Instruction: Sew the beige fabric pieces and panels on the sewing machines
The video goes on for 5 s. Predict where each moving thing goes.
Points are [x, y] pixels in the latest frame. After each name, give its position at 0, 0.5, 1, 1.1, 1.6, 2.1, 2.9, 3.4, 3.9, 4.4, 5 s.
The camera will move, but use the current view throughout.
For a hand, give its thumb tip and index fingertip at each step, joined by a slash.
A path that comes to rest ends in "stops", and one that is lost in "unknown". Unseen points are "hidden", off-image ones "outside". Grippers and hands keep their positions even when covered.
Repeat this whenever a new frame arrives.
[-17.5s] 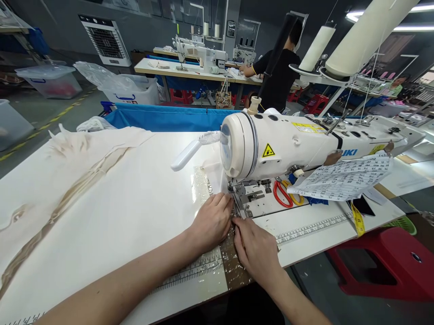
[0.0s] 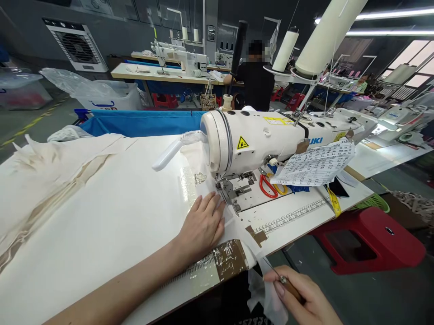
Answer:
wooden-handled awl: hidden [268, 259] [257, 256] [255, 264] [260, 271] [255, 265] [257, 255] [241, 251] hidden hidden hidden
sheer off-white fabric panel: [243, 237] [240, 230] [238, 243] [235, 247] [234, 242] [232, 238] [232, 230] [227, 235] [228, 221] [224, 219] [230, 223]
left hand: [223, 217]/[225, 202] [225, 217]/[225, 202] [214, 207]/[222, 197] [214, 208]/[221, 198] [216, 206]/[220, 192] [221, 215]/[225, 201] [213, 202]/[221, 197] [217, 196]/[218, 198] [217, 194]/[218, 195] [217, 193]/[216, 194] [216, 198]/[224, 200]

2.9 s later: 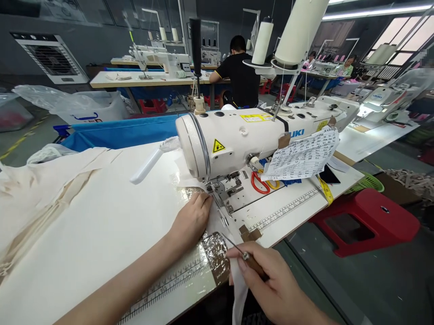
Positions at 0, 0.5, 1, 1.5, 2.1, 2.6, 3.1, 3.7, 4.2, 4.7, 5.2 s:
wooden-handled awl: [247, 257] [233, 254] hidden hidden hidden [264, 285] [264, 278] [260, 264] [252, 249] [243, 236] [236, 227]
sheer off-white fabric panel: [224, 233] [220, 239] [220, 223] [217, 222] [223, 226] [236, 240] [238, 245] [238, 257] [234, 254] [228, 248] [222, 244]
left hand: [205, 207]/[213, 200] [207, 199]/[209, 201] [207, 198]/[209, 199] [207, 197]/[207, 198] [206, 203]/[215, 203] [205, 211]/[216, 201] [206, 214]/[215, 201] [205, 209]/[213, 199] [203, 206]/[216, 201] [204, 209]/[215, 203] [205, 209]/[215, 204]
right hand: [238, 261]/[224, 255] [239, 262]/[225, 252] [228, 219]/[222, 213] [225, 218]/[219, 212] [236, 232]/[230, 226] [263, 287]/[253, 289] [261, 276]/[252, 279] [251, 268]/[243, 271] [246, 252]/[238, 252] [240, 238]/[230, 238] [233, 227]/[225, 227]

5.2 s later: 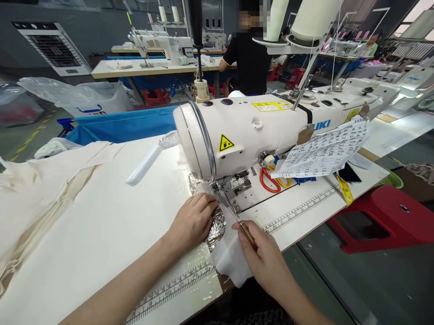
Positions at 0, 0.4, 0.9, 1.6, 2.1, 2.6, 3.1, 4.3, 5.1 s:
wooden-handled awl: [244, 230] [238, 228] [207, 262] hidden hidden hidden hidden [247, 260] [244, 246]
sheer off-white fabric panel: [229, 248] [223, 247] [210, 249] [216, 226] [214, 226] [214, 225] [215, 227] [228, 248] [233, 251]
left hand: [210, 210]/[221, 204] [210, 207]/[219, 197] [213, 195]/[215, 199] [212, 193]/[213, 195] [213, 194]/[213, 196] [212, 194]/[211, 196] [214, 195]/[213, 195] [215, 209]/[223, 203] [218, 219]/[223, 199]
right hand: [242, 231]/[232, 230] [237, 233]/[228, 227] [219, 264]/[201, 253] [234, 219]/[228, 211] [231, 217]/[227, 208] [232, 218]/[227, 209] [231, 218]/[226, 207] [259, 267]/[246, 261] [258, 253]/[243, 242]

